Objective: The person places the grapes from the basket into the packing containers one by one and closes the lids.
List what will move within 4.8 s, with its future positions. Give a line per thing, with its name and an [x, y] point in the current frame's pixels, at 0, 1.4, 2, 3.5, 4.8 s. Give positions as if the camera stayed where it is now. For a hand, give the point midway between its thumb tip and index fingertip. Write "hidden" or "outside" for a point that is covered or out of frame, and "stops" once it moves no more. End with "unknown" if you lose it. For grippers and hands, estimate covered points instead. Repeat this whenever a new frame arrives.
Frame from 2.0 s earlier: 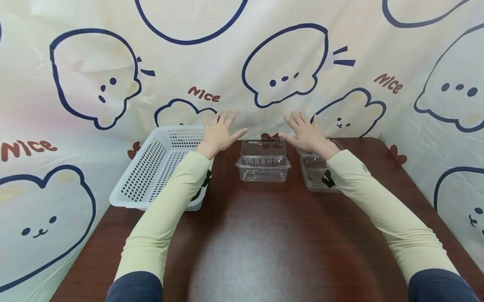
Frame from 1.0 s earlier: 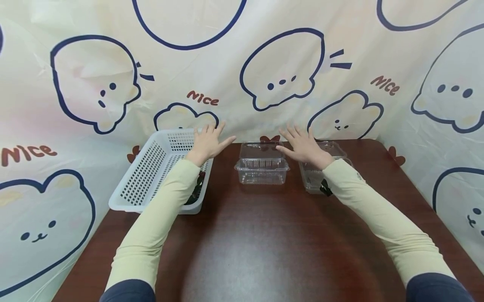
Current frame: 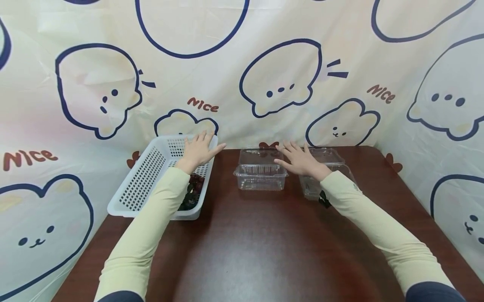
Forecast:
right hand: [271, 153] [271, 161] [270, 163] unknown

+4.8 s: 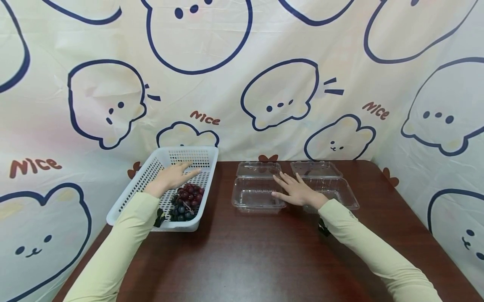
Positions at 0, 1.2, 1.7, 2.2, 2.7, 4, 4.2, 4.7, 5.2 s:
left hand: [191, 166] [193, 180] unknown

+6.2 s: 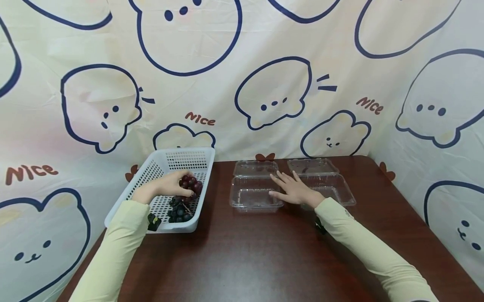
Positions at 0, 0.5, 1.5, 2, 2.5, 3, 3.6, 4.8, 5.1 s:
bunch of red grapes: [191, 185] [190, 185] [189, 180] [189, 176] [190, 174] [193, 173] [196, 172] [199, 170] [200, 170]
left hand: [189, 185] [189, 184] [187, 179] [185, 176] [188, 174] [191, 173] [194, 174] [198, 172] [199, 172]

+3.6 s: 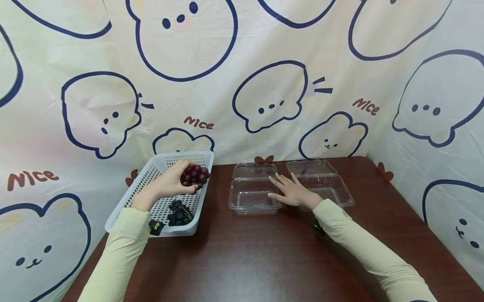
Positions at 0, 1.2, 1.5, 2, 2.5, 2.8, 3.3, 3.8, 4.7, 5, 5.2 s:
bunch of red grapes: [194, 175] [197, 173] [198, 173] [199, 170] [202, 168] [204, 167] [207, 167] [211, 167] [221, 171] [223, 171] [225, 172]
left hand: [193, 177] [197, 175] [198, 175] [198, 171] [200, 169] [202, 167] [205, 167] [210, 168] [221, 173] stops

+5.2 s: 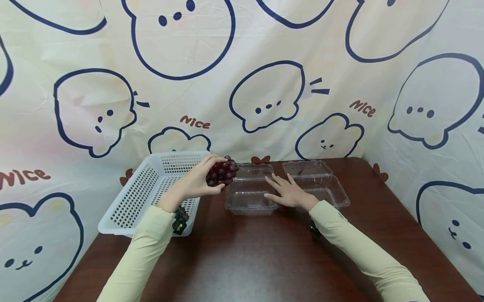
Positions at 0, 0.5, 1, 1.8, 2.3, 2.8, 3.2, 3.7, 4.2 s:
bunch of red grapes: [222, 172] [226, 173] [230, 175] [232, 177] [232, 179] [231, 182] [231, 185] [235, 189] [239, 192]
left hand: [221, 173] [226, 174] [229, 176] [232, 178] [232, 180] [230, 182] [231, 185] [234, 188] [238, 191]

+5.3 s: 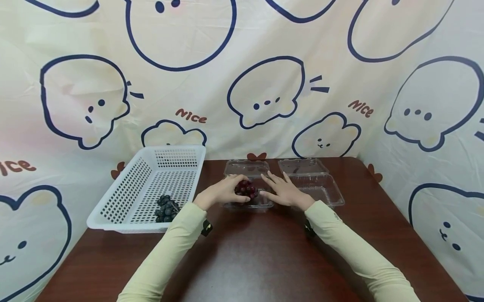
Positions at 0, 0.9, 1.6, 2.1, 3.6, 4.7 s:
left hand: [244, 189] [249, 188] [251, 190] [255, 191] [251, 181] [238, 179]

